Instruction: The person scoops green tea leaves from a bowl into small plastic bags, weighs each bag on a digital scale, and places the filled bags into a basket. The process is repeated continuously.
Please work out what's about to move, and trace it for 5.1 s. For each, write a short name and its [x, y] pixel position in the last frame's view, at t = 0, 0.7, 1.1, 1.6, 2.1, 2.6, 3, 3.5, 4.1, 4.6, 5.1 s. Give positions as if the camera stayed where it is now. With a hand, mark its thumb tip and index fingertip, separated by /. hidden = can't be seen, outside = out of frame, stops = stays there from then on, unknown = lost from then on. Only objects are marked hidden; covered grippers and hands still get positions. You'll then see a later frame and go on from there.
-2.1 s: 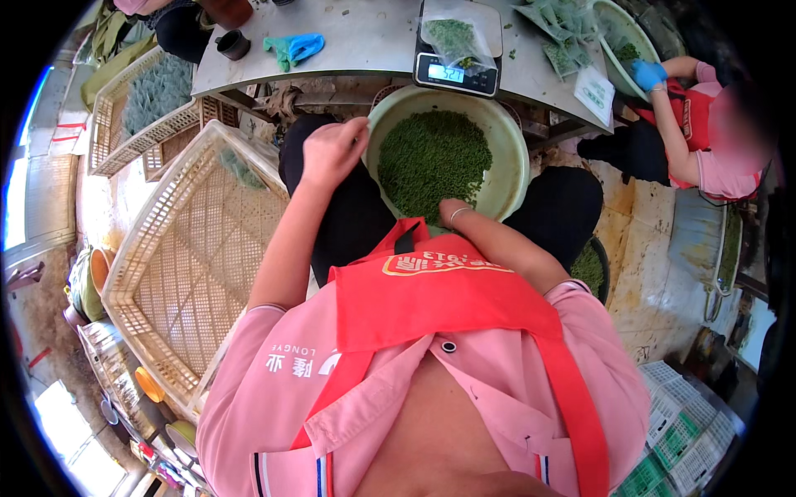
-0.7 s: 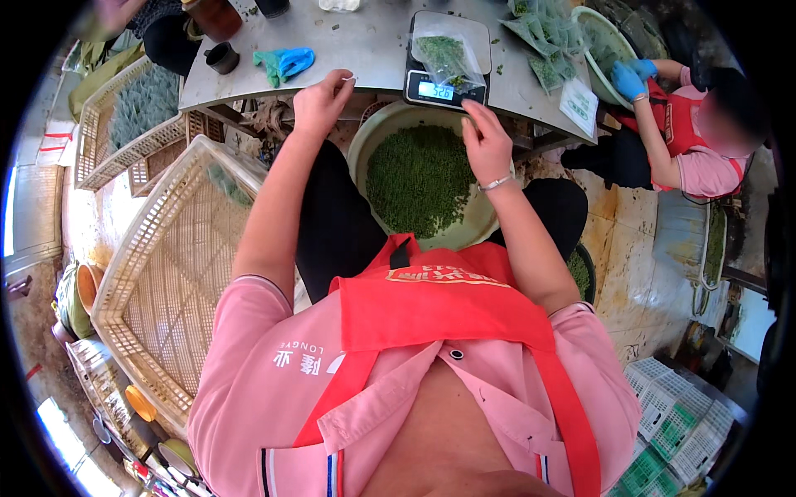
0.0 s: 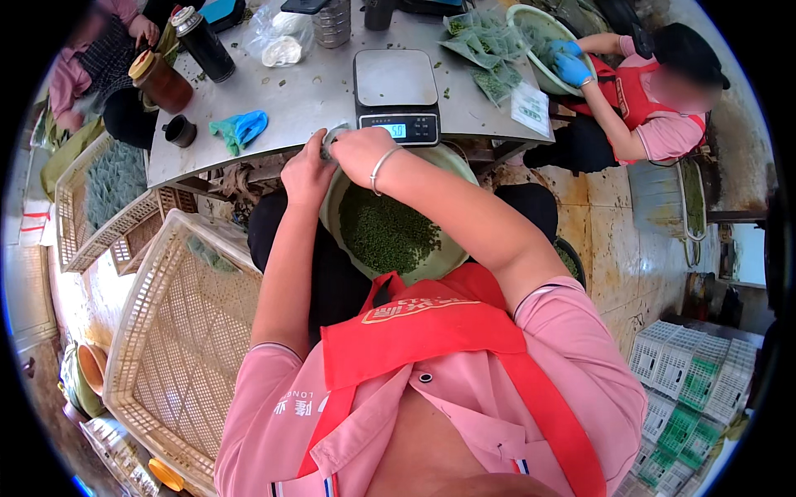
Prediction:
small plastic bag of green leaves: [333, 140] [337, 133] [320, 134] [274, 158] [208, 278] [240, 276] stops
small plastic bag of green leaves: [496, 83] [496, 83] [496, 83] [434, 60] [393, 83] stops
left hand: [335, 156]/[321, 131] [334, 154]/[322, 127] [329, 139]/[304, 130] [264, 158]/[267, 148] [223, 277]/[221, 290] [206, 264]/[196, 263] [357, 209]/[356, 199] [363, 214]/[361, 209] [374, 207]/[371, 187] [394, 220]/[394, 214] [371, 210]/[369, 206]
right hand: [351, 162]/[345, 155] [345, 163]/[339, 155] [501, 108]/[503, 95] [443, 78]/[435, 71] [399, 209]/[397, 201] [396, 268]/[396, 254] [409, 220]/[405, 215] [405, 123]/[399, 109] [407, 130]/[411, 122] [405, 205]/[411, 202] [419, 181]/[420, 179]

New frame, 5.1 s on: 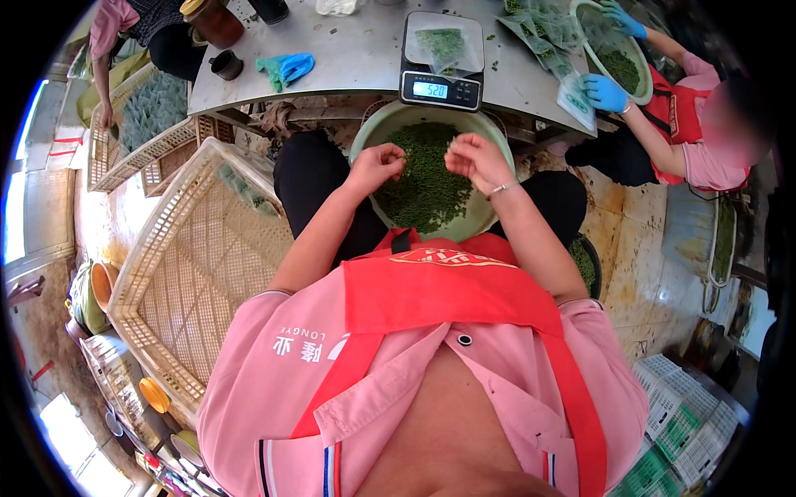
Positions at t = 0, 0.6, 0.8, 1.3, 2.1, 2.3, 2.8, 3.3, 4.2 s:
small plastic bag of green leaves: [442, 47] [442, 47] [442, 47] [442, 47] [442, 47] [442, 47] [442, 47] [442, 47] [380, 68]
left hand: [403, 162]/[402, 159] [417, 172]/[415, 168] [414, 169]/[412, 168] [415, 186]/[408, 181] [433, 144]/[441, 116] [414, 182]/[423, 167] [396, 153]/[398, 143] [399, 153]/[401, 144] [376, 85]/[362, 66]
right hand: [454, 143]/[456, 141] [425, 168]/[426, 163] [424, 170]/[424, 167] [431, 190]/[431, 189] [489, 127]/[485, 122] [502, 78]/[503, 62] [497, 89]/[489, 83] [524, 97]/[526, 83] [393, 79]/[398, 79]

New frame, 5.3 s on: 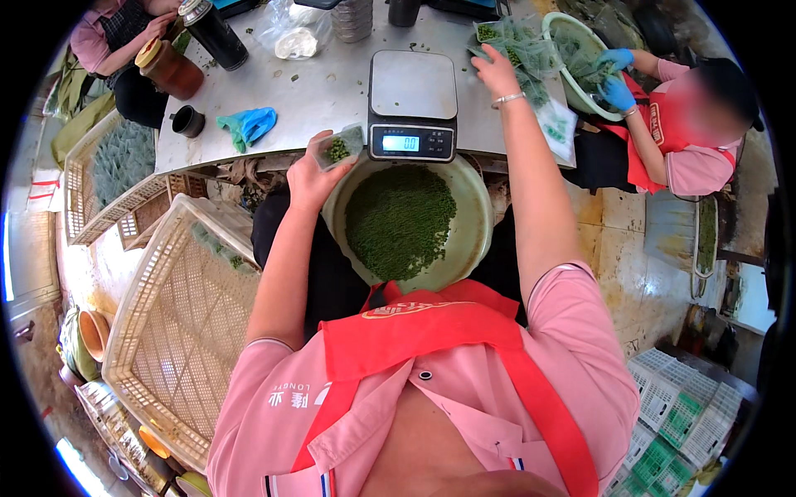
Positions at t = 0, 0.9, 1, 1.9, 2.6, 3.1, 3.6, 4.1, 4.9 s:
small plastic bag of green leaves: [338, 148] [226, 291] [234, 274] [253, 277] stops
small plastic bag of green leaves: [500, 56] [410, 95] stops
left hand: [351, 159]/[325, 133] [228, 288]/[229, 293] [251, 278]/[247, 285] [327, 205]/[328, 195] [363, 220]/[361, 214] [361, 218]/[358, 214] [358, 225]/[355, 221] [362, 220]/[361, 213] [387, 247]/[380, 244]
right hand: [475, 58]/[479, 46] [405, 232]/[404, 216] [403, 241]/[401, 228] [411, 224]/[407, 222] [428, 183]/[423, 177] [434, 168]/[430, 162] [399, 275]/[393, 273] [415, 226]/[413, 226] [408, 251]/[412, 258]

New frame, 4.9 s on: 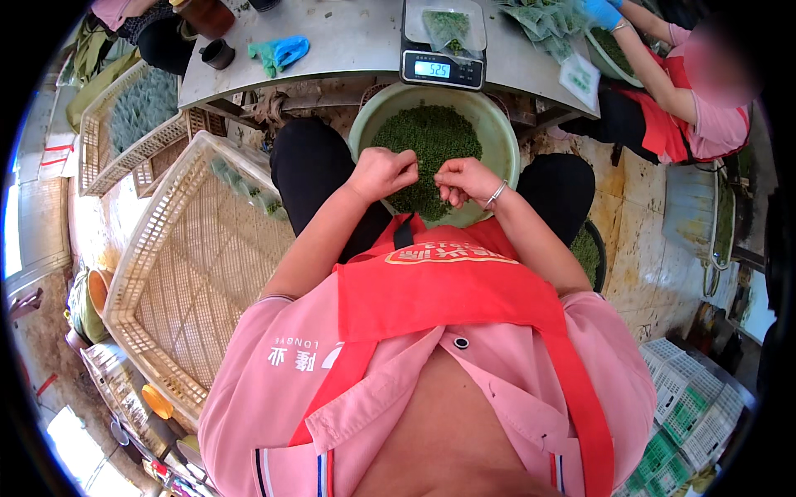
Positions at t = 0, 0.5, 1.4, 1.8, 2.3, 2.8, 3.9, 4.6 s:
small plastic bag of green leaves: [446, 31] [446, 31] [446, 27] [366, 60] [378, 64] [376, 68] [286, 220] hidden
small plastic bag of green leaves: hidden hidden hidden hidden outside outside [452, 28] [452, 28]
left hand: [415, 169]/[408, 166] [419, 169]/[412, 163] [357, 74]/[354, 69] [373, 85]/[356, 67] [379, 89]/[370, 61] [383, 80]/[361, 62] [299, 229]/[287, 224] [281, 146]/[279, 137]
right hand: [436, 176]/[439, 184] [455, 109]/[447, 107] [446, 65]/[446, 56] [383, 78]/[382, 76] [388, 88]/[376, 82] outside [427, 200]/[429, 193] [436, 163]/[436, 161]

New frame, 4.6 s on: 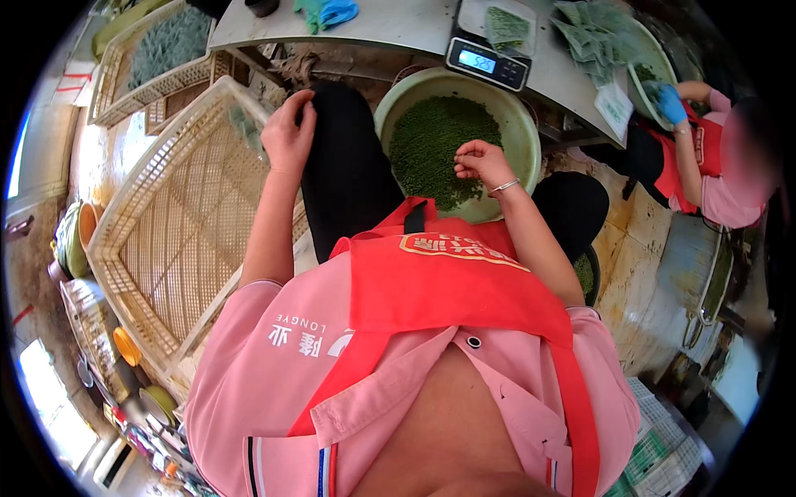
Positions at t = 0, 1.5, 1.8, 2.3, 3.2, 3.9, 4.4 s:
small plastic bag of green leaves: [506, 30] [506, 30] [506, 30] [474, 18] [414, 46] [353, 52] [282, 183]
left hand: [310, 102]/[309, 93] [411, 108]/[411, 102] [413, 91]/[413, 79] [422, 48]/[406, 24] [419, 64]/[405, 39] [338, 52]/[335, 45] [280, 187]/[267, 187]
right hand: [459, 156]/[459, 154] [509, 82]/[500, 78] [506, 94]/[506, 82] [477, 43]/[474, 41] [494, 49]/[487, 31] [506, 46]/[503, 35] [443, 178]/[449, 171]

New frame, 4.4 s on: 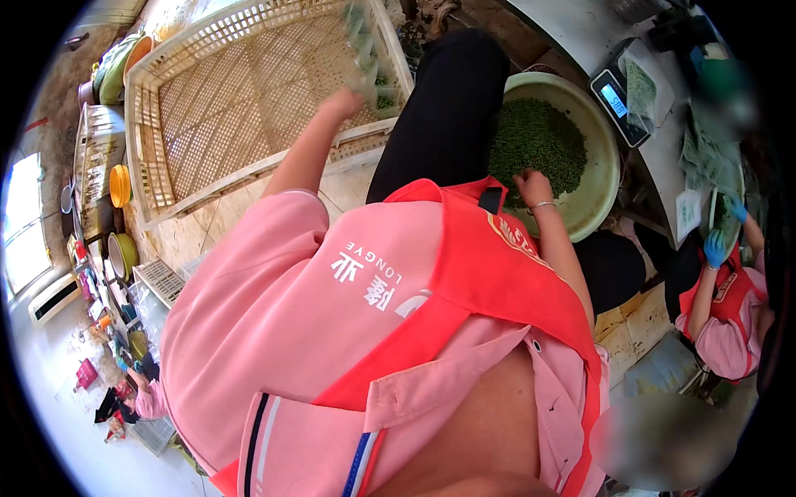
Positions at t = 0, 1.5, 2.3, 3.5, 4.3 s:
small plastic bag of green leaves: [369, 94] hidden [388, 89] stops
left hand: [365, 97]/[350, 91] [494, 51]/[504, 43] [571, 139]/[576, 137] [564, 121]/[562, 120] [563, 121]/[562, 119]
right hand: [516, 178]/[523, 175] [619, 116]/[630, 96] [582, 138]/[585, 137] [608, 139]/[608, 133] [569, 166]/[570, 164]

